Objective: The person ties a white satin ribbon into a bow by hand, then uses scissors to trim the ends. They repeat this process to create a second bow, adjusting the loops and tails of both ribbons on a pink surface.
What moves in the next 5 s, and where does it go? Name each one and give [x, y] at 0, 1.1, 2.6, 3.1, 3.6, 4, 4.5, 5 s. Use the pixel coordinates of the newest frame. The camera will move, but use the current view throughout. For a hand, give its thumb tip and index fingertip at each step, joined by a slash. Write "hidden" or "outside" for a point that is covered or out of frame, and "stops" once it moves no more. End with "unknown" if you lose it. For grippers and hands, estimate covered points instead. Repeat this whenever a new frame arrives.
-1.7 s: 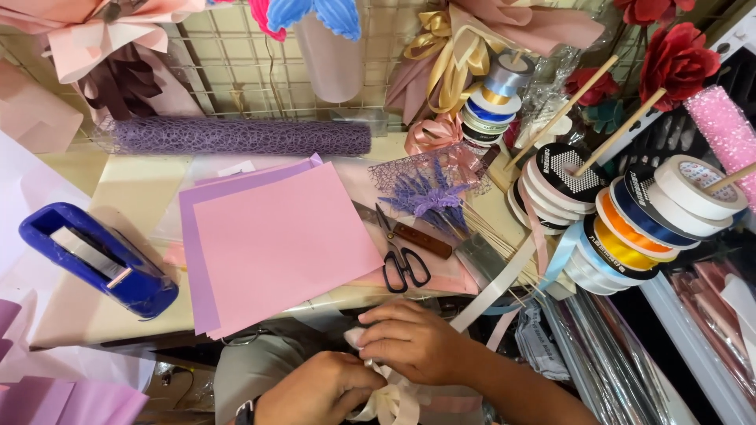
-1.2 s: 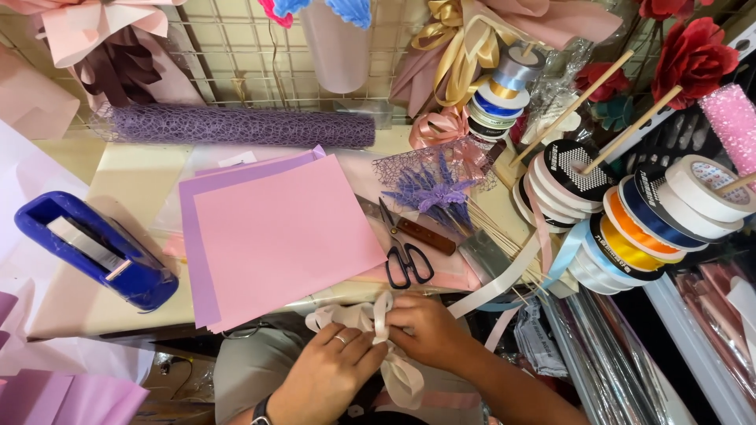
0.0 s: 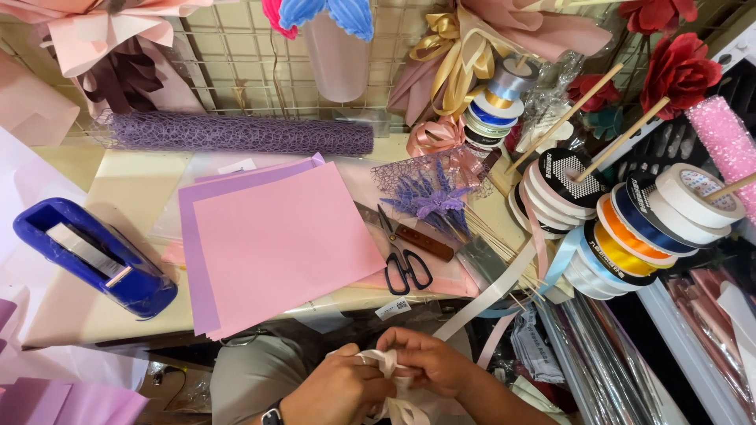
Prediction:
white satin ribbon bow: [387, 375] [379, 384] [398, 375] [401, 392] [386, 361] [374, 330] [375, 350] [371, 339]
left hand: [382, 404]/[379, 403] [363, 361]/[382, 376] [360, 356]/[373, 375] [366, 375]/[359, 387] [365, 355]/[341, 363] [360, 340]/[373, 335] [373, 356]/[378, 370] [367, 340]/[366, 358]
right hand: [390, 354]/[382, 355] [493, 323]/[490, 346] unknown

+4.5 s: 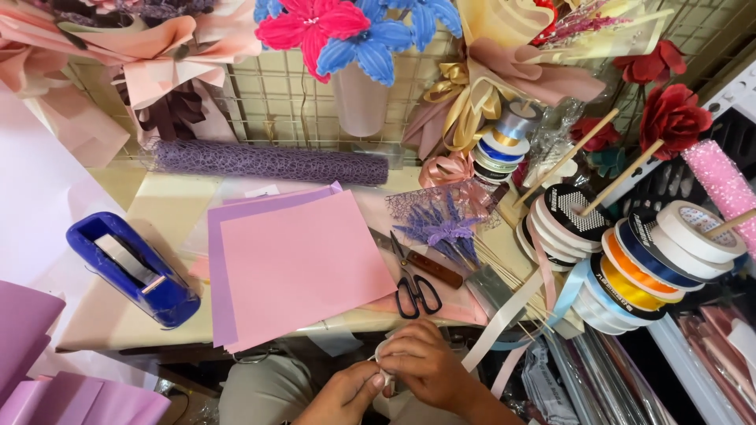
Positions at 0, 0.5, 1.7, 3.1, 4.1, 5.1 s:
white satin ribbon bow: [385, 368] [381, 358] [364, 376] [225, 250] [259, 283] [257, 215]
black-handled scissors: [410, 282] [410, 282] [410, 282] [459, 275] [386, 323] [398, 299]
left hand: [383, 375]/[387, 390] [378, 359]/[376, 378] [329, 326]/[338, 345] [184, 290]/[196, 290] [230, 316]/[244, 313] [311, 243]/[294, 227]
right hand: [392, 365]/[379, 365] [399, 367]/[388, 359] [403, 417]/outside [439, 289]/[447, 276] [408, 343]/[375, 359] [401, 323]/[400, 313]

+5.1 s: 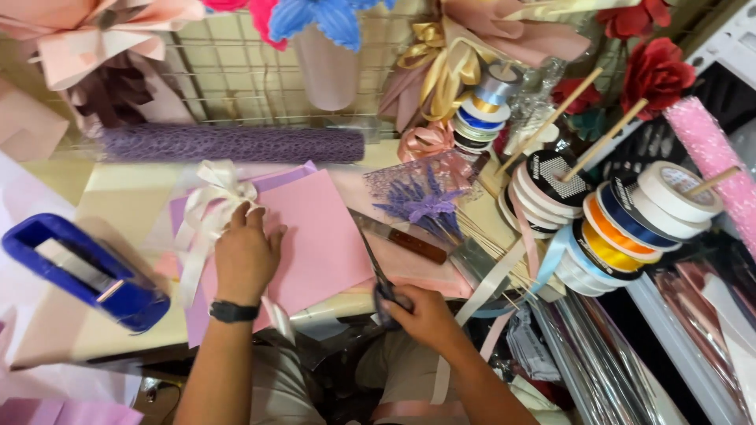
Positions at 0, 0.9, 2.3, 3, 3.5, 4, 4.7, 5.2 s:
white satin ribbon bow: [482, 295] [465, 305] [343, 339] [380, 333] [408, 309] [366, 338] [341, 306] [319, 214]
black-handled scissors: [382, 281] [363, 252] stops
left hand: [285, 229]/[265, 214] [394, 331]/[396, 318] [328, 333]/[328, 321] [356, 334]/[374, 320] [334, 317]/[347, 304] [357, 329]/[353, 321] [344, 303]/[344, 285] [321, 216]/[317, 208]
right hand: [386, 305]/[385, 295] [493, 299]/[481, 292] unknown

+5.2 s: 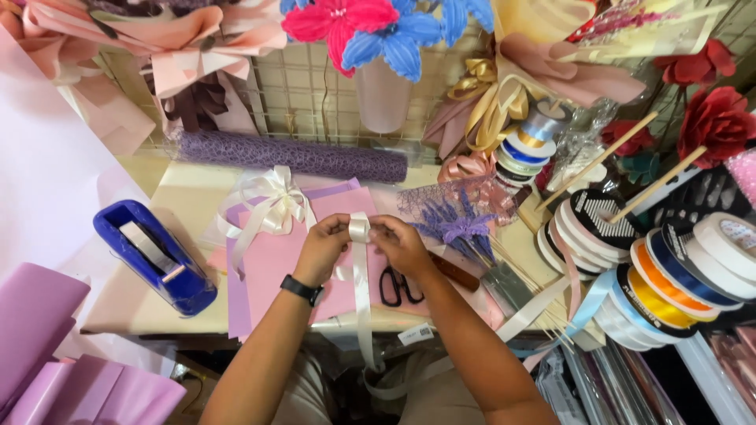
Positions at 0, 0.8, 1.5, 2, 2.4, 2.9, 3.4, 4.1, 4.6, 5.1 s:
white satin ribbon bow: [359, 230] [366, 201] [367, 206] [366, 209] [367, 217] [370, 211] [372, 214] [342, 187] [363, 211] [344, 197]
left hand: [360, 232]/[357, 225] [359, 197]/[365, 196] [365, 204]/[365, 199] [365, 209]/[365, 206] [366, 215]/[365, 212] [367, 209]/[368, 206] [370, 213]/[372, 209] [317, 180]/[320, 177] [352, 194]/[357, 196] [323, 197]/[328, 196]
right hand: [372, 232]/[369, 228] [373, 197]/[372, 192] [379, 202]/[374, 196] [373, 203]/[370, 196] [377, 213]/[371, 206] [381, 202]/[391, 200] [394, 192]/[388, 204] [420, 188]/[409, 187] [381, 209]/[367, 209] [393, 218]/[391, 215]

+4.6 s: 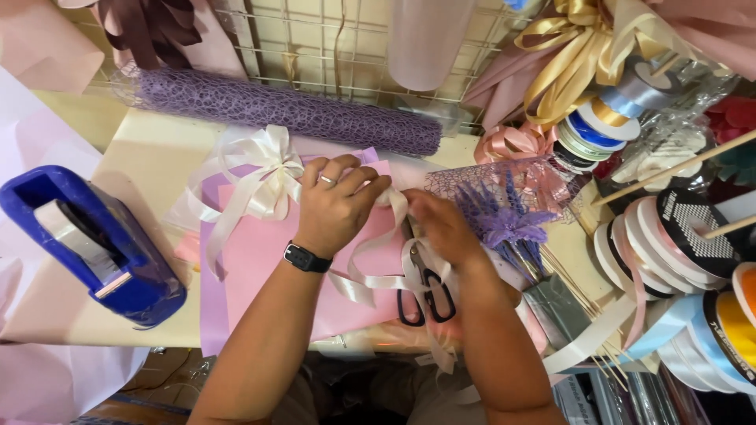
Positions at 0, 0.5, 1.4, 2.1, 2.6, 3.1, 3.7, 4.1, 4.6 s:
white satin ribbon bow: [390, 203] [363, 177] [392, 193] [397, 204] [401, 208] [362, 172] [370, 176] [314, 147] [389, 190]
left hand: [378, 179]/[384, 182] [334, 174]/[340, 172] [393, 197]/[397, 190] [400, 207]/[405, 200] [398, 214]/[406, 207] [366, 176]/[368, 169] [372, 175]/[375, 171] [317, 144]/[320, 145] [392, 184]/[394, 185]
right hand: [416, 203]/[394, 198] [430, 214]/[426, 210] [404, 191]/[406, 189] [408, 212]/[409, 200] [408, 216]/[409, 201] [393, 215]/[381, 207] [426, 194]/[419, 179] [425, 226]/[423, 226] [426, 190]/[416, 177]

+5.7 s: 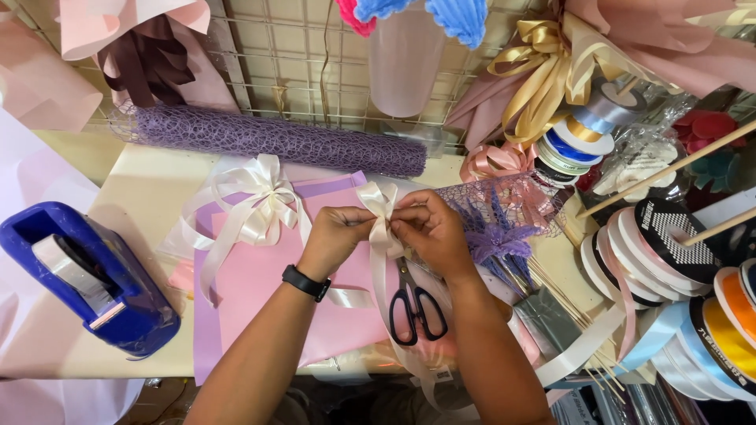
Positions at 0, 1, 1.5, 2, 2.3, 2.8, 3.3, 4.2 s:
white satin ribbon bow: [382, 215] [346, 189] [333, 177] [347, 188] [361, 187] [362, 185] [369, 196] [288, 171]
left hand: [384, 223]/[384, 215] [333, 199]/[332, 201] [317, 186]/[318, 185] [330, 186]/[333, 184] [359, 197]/[359, 196] [367, 196]/[366, 194] [372, 213]/[374, 210] [294, 181]/[299, 184]
right hand: [391, 227]/[401, 207] [487, 223]/[469, 204] [501, 293]/[459, 269] [422, 206]/[407, 234] [413, 217]/[412, 211] [374, 214]/[373, 198] [384, 211]/[376, 204] [409, 229]/[408, 233]

